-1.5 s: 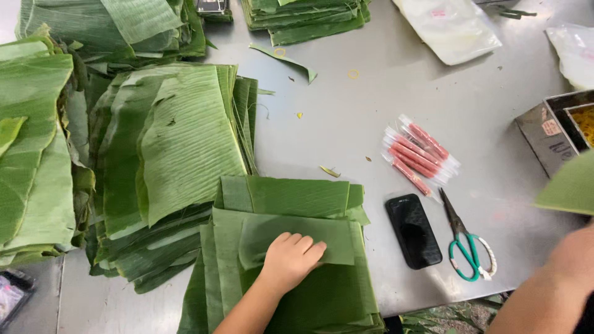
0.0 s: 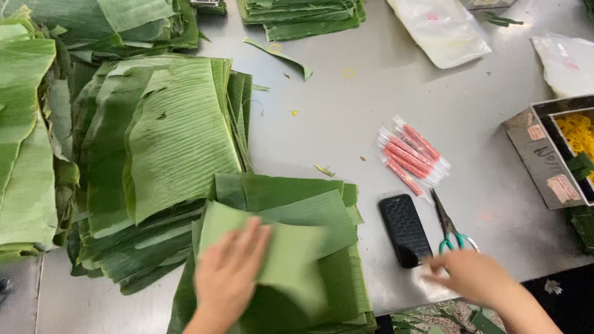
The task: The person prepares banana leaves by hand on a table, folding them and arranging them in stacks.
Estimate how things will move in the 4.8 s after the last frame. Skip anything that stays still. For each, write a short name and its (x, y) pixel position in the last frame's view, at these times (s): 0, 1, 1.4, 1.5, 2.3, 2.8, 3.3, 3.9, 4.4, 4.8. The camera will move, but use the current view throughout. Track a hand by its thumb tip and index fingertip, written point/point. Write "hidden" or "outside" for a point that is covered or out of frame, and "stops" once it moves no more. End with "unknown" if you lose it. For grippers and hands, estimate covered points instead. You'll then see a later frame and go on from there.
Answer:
banana leaf wrapper: (311, 221) (304, 238) (302, 243) (301, 242) (297, 245) (307, 238) (338, 242) (340, 239) (348, 233) (416, 173)
left hand: (246, 256)/(250, 223) (281, 265)/(277, 251) (274, 279)/(268, 275) (273, 281)/(267, 272) (263, 264)/(258, 260) (276, 258)/(274, 248) (310, 266)/(298, 227) (305, 266)/(316, 250) (314, 256)/(316, 235) (294, 252)/(287, 223)
right hand: (421, 276)/(423, 266) (312, 265)/(313, 254) (325, 260)/(321, 248) (326, 258)/(320, 248) (328, 243)/(322, 229) (333, 237)/(328, 214) (356, 249)/(349, 215) (358, 228)/(342, 220) (376, 235)/(347, 232) (432, 186)/(431, 174)

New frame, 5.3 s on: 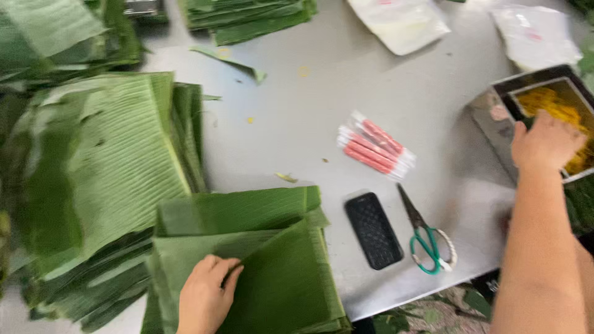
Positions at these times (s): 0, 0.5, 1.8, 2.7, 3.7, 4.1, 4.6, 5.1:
banana leaf wrapper: (528, 123) hidden (537, 154) stops
olive banana leaf wrapper: (283, 278) (263, 273) (258, 275) (277, 257) (255, 266) (259, 268) (260, 253) (262, 270)
left hand: (233, 273)/(228, 264) (241, 325)/(251, 305) (246, 317)/(242, 284) (251, 276)/(249, 264) (239, 287)/(237, 279) (239, 283)/(238, 277) (238, 279)/(237, 249) (265, 280)/(250, 246)
right hand: (519, 125)/(537, 121) (326, 225)/(317, 223) (378, 180)/(381, 170) (271, 282)/(269, 271) (288, 265)/(276, 251) (292, 264)/(286, 249) (304, 248)/(293, 226) (300, 262)/(307, 222)

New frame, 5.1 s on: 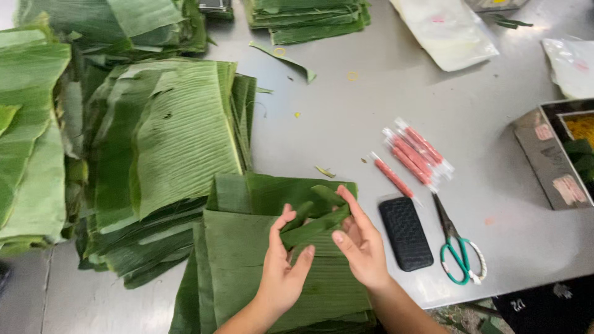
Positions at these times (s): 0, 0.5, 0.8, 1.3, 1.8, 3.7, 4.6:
black smartphone: (406, 234) (406, 234) (406, 234) (406, 234) (406, 226) (437, 200) (437, 200)
olive banana leaf wrapper: (314, 225) (336, 223) (531, 116) (551, 123) (586, 141) stops
ribbed banana leaf wrapper: (311, 271) (311, 271) (311, 271) (311, 271) (296, 237) (281, 266) (280, 272)
left hand: (305, 245)/(293, 213) (317, 246)/(322, 222) (295, 240)/(296, 214) (277, 231)/(278, 219) (266, 215)/(272, 210) (313, 281)/(316, 244) (252, 280)/(268, 257)
right hand: (337, 234)/(346, 198) (363, 211)/(349, 201) (528, 126)/(538, 117) (538, 130)/(571, 121) (389, 231)/(391, 205) (353, 294)/(346, 271) (268, 242)/(258, 236)

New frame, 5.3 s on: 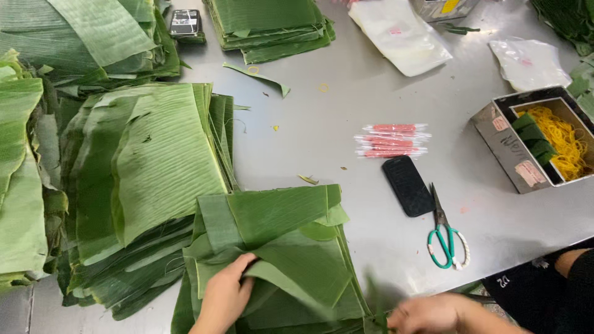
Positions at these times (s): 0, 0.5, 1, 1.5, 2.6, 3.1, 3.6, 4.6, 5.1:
bunch of wrapped pink sausage sticks: (392, 141) (392, 141) (390, 140) (365, 129) (386, 203) stops
ribbed banana leaf wrapper: (288, 264) (280, 247) (278, 248) (282, 250) (284, 262) (289, 257) (284, 249) (290, 239) (305, 243)
left hand: (252, 280)/(254, 256) (264, 278)/(274, 255) (265, 284)/(269, 270) (265, 291)/(270, 275) (279, 288)/(283, 277) (257, 292)/(261, 277) (252, 278)/(250, 266) (254, 260)/(254, 247) (284, 265)/(282, 237)
right hand: (399, 317)/(402, 322) (394, 197)/(395, 191) (389, 158)/(391, 138) (367, 144)/(366, 124) (305, 294)/(299, 275) (313, 272)/(308, 262) (312, 250)/(302, 238) (323, 236)/(309, 213) (321, 235)/(318, 204)

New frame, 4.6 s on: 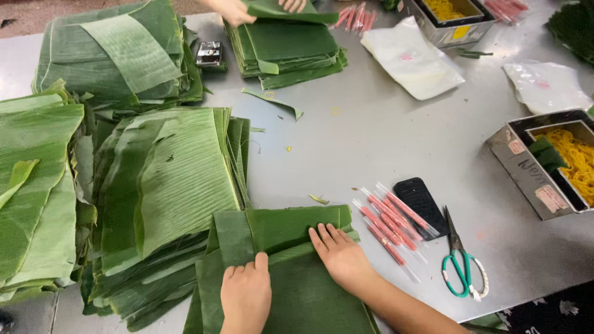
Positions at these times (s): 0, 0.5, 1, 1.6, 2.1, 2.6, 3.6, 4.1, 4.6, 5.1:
ribbed banana leaf wrapper: (292, 252) (305, 255) (319, 256) (425, 190) (571, 174) (564, 184) (564, 184) (564, 184) hidden hidden
small banana leaf scraps: hidden hidden hidden hidden hidden (300, 223) (300, 223) (295, 215) (312, 185) (302, 178)
torn banana leaf piece: hidden hidden hidden hidden hidden (303, 289) (255, 276) (289, 297) (286, 281) (296, 290)
left hand: (261, 275)/(261, 262) (290, 280)/(288, 252) (311, 286)/(307, 259) (300, 285)/(283, 247) (280, 295)/(283, 269) (305, 297)/(289, 260) (225, 257)/(238, 246) (269, 314)/(286, 285) (254, 303)/(258, 273) (280, 307)/(297, 277)
right hand: (329, 252)/(315, 228) (325, 250)/(323, 220) (335, 256)/(328, 232) (441, 209)/(446, 197) (552, 169)/(572, 161) (332, 238)/(338, 220) (302, 299)/(293, 292) (333, 222)/(331, 210) (331, 271)/(327, 253) (322, 199)/(334, 177)

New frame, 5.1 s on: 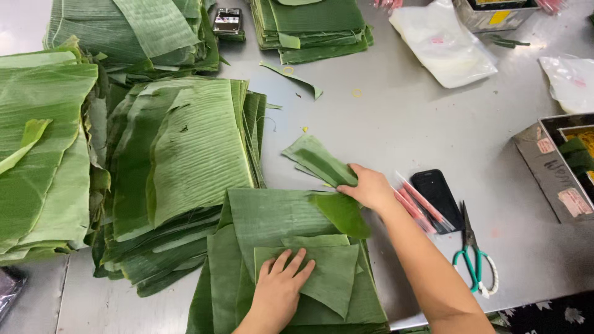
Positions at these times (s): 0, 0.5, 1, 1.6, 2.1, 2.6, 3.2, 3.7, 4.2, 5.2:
small banana leaf scraps: (321, 161) (309, 213) (337, 158) stops
torn banana leaf piece: (308, 274) (307, 278) (311, 274) (311, 288) (307, 267) (311, 279) (308, 276) (314, 242) (315, 242) (326, 208)
broad banana leaf sheet: (278, 218) (278, 218) (278, 218) (294, 234) (317, 203) (301, 209) (294, 205) (441, 127) (390, 175) (310, 250)
left hand: (291, 289)/(310, 262) (292, 294)/(311, 266) (293, 289)/(308, 266) (301, 285)/(308, 264) (303, 279)/(307, 241) (296, 285)/(299, 247) (332, 287)/(318, 245) (315, 222)/(297, 197) (308, 225)/(301, 201) (320, 286)/(319, 244)
right hand: (340, 185)/(354, 163) (339, 236)/(342, 218) (352, 180)/(356, 161) (347, 220)/(347, 208) (383, 171)/(370, 162) (380, 208)/(372, 185) (335, 205)/(332, 180) (480, 168)/(482, 158) unknown

